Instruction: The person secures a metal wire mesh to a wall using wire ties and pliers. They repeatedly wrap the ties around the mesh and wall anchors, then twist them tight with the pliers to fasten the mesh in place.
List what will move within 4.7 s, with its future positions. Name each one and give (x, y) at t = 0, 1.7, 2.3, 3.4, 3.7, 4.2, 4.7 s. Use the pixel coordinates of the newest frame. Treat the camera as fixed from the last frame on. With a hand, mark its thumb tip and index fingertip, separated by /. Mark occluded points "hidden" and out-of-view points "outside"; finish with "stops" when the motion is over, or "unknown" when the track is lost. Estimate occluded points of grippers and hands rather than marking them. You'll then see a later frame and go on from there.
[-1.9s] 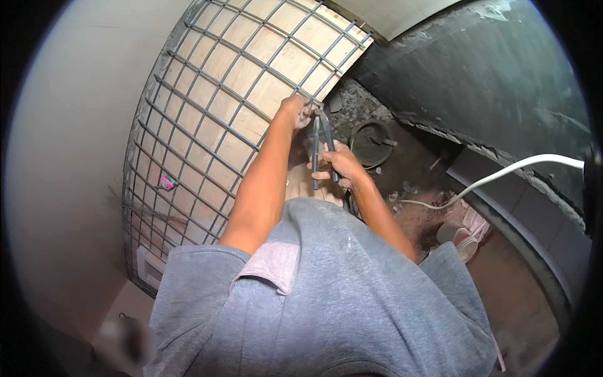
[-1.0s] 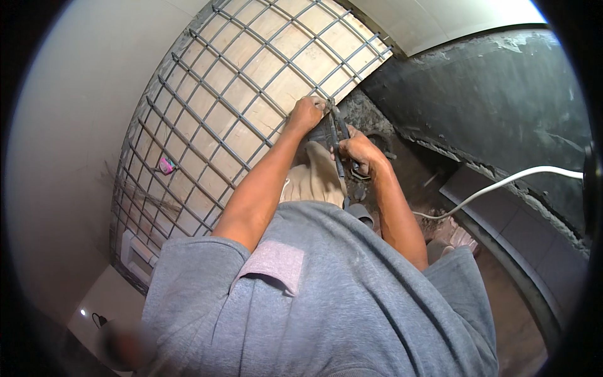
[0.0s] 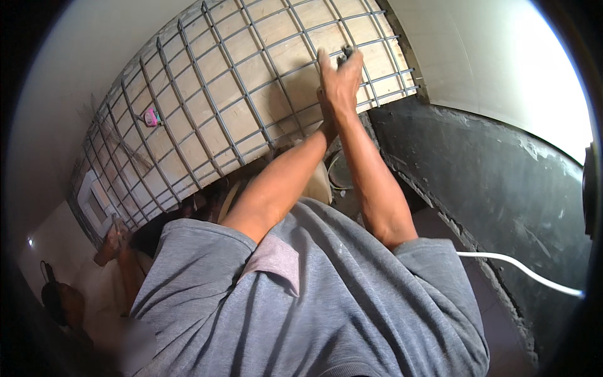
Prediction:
black long-handled pincer pliers: (345, 57) (374, 99) (392, 94) (394, 93) (373, 96) (348, 79) (365, 77)
left hand: (350, 88)/(343, 89) (385, 101)/(382, 91) (387, 106)/(380, 97) (392, 107)/(385, 97) (397, 100)/(393, 101) (356, 70)/(352, 63) (366, 89)/(366, 78)
right hand: (320, 53)/(347, 50) (416, 96)/(411, 107) (419, 81)/(416, 82) (425, 81)/(418, 80) (407, 65)/(399, 60) (327, 34)/(346, 33) (346, 73)/(350, 65)

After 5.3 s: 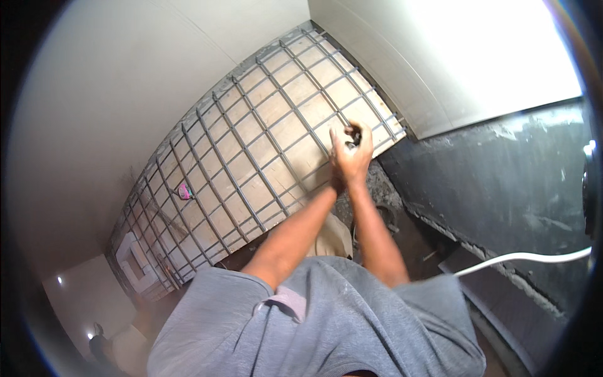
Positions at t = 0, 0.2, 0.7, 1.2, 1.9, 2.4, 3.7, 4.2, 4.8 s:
black long-handled pincer pliers: (353, 138) (353, 133) (357, 155) (365, 127) (367, 135) (362, 141) (354, 145) (372, 148) (365, 154)
left hand: (362, 155)/(355, 145) (364, 160)/(355, 148) (357, 160)/(353, 155) (363, 150)/(356, 143) (371, 148)/(370, 144) (372, 154)/(364, 139) (360, 155)/(347, 141) (370, 157)/(368, 143) (372, 167)/(361, 162)
right hand: (331, 130)/(349, 124) (333, 124)/(344, 136) (340, 157)/(353, 161) (349, 116)/(359, 130) (361, 122)/(369, 118) (347, 127)/(356, 126) (339, 121)/(353, 124) (377, 120)/(381, 126) (360, 134)/(368, 140)

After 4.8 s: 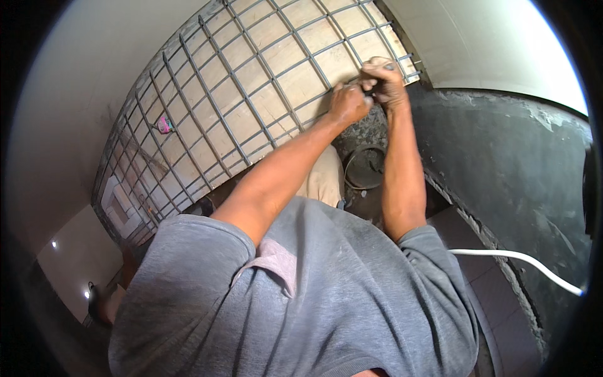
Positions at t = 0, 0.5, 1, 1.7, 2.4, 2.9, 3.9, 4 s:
black long-handled pincer pliers: (369, 90) (359, 142) (338, 150) (330, 147) (370, 101) (369, 97) (363, 86) (363, 84)
thin metal tie wire: hidden (324, 120) (321, 114) (325, 95) (332, 118) (331, 114) hidden hidden
left hand: (375, 106)/(362, 98) (335, 129)/(324, 117) (323, 118)/(320, 118) (320, 85)/(314, 87) (328, 136)/(329, 137) (327, 130)/(328, 131) (371, 96)/(365, 71) (375, 97)/(373, 72)
right hand: (366, 67)/(375, 74) (401, 152)/(392, 148) (350, 177)/(346, 172) (330, 175)/(320, 166) (387, 108)/(393, 106) (382, 102)/(385, 97) (365, 73)/(366, 66) (362, 70)/(361, 63)

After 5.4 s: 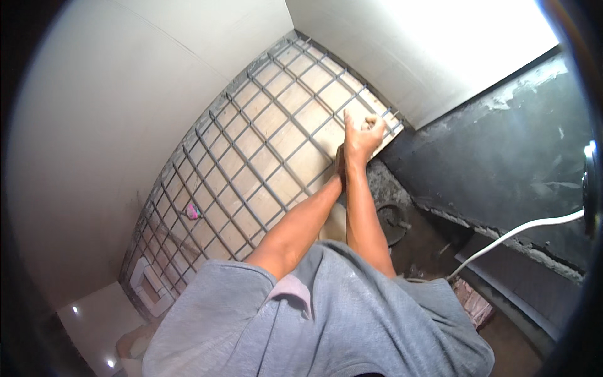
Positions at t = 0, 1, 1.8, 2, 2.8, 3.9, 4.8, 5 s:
black long-handled pincer pliers: (367, 125) (358, 114) (332, 113) (347, 155) (314, 202) (274, 190) (257, 190) (256, 192)
thin metal tie wire: hidden hidden hidden hidden (277, 193) (239, 201) (233, 203) (250, 222)
left hand: (364, 149)/(358, 147) (356, 145)/(355, 144) (348, 152)/(337, 143) (349, 170)/(330, 152) (285, 193)/(284, 189) (239, 203)/(238, 203) (223, 195)/(228, 196) (245, 209)/(250, 208)
right hand: (344, 113)/(363, 115) (339, 115)/(349, 114) (320, 121)/(331, 115) (350, 121)/(355, 126) (351, 202)/(342, 199) (296, 177)/(292, 178) (248, 211)/(250, 203) (253, 230)/(253, 223)

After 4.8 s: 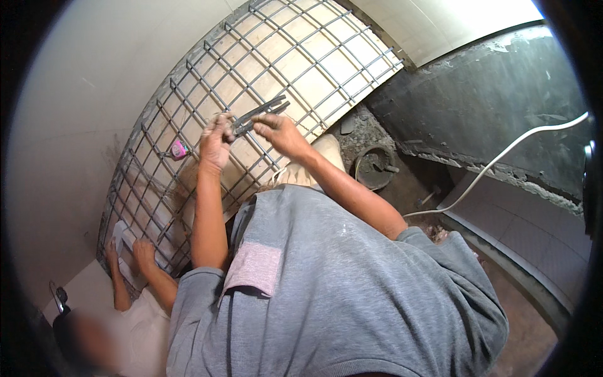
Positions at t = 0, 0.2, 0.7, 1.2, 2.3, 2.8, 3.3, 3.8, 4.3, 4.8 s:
thin metal tie wire: (232, 126) (257, 140) (289, 147) (322, 115) (337, 109) (332, 98) (329, 99) (333, 92) (330, 85) hidden
left hand: (220, 117)/(226, 119) (252, 126)/(256, 126) (280, 132)/(285, 137) (321, 100)/(322, 107) (330, 95)/(326, 101) (328, 76)/(328, 77) (332, 81)/(325, 78) (332, 85)/(328, 80) (335, 96)/(328, 94) (336, 90)/(342, 94)
right hand: (256, 126)/(255, 122) (263, 145)/(259, 142) (292, 154)/(286, 154) (326, 126)/(315, 128) (339, 116)/(337, 115) (332, 105)/(336, 106) (331, 102)/(333, 102) (335, 93)/(334, 93) (334, 84)/(327, 78) (290, 82)/(283, 79)

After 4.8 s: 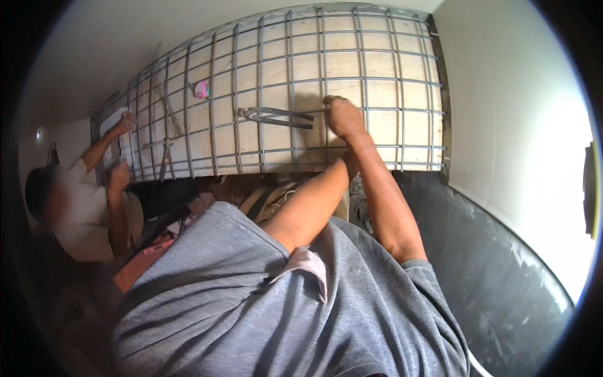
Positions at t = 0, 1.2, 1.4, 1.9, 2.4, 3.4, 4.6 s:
black long-handled pincer pliers: (275, 117) (412, 124) (413, 165) (357, 191) (368, 183) (397, 151) (389, 121)
left hand: (367, 143)/(370, 149) (356, 153)/(355, 150) (359, 148)/(355, 150) (362, 146)/(359, 148) (359, 146)/(363, 147) (395, 166)/(395, 150) (385, 146)/(384, 134)
right hand: (329, 111)/(326, 102) (401, 135)/(399, 130) (400, 175)/(401, 170) (353, 210)/(354, 191) (372, 202)/(366, 181) (391, 144)/(400, 146) (375, 110)/(381, 122)

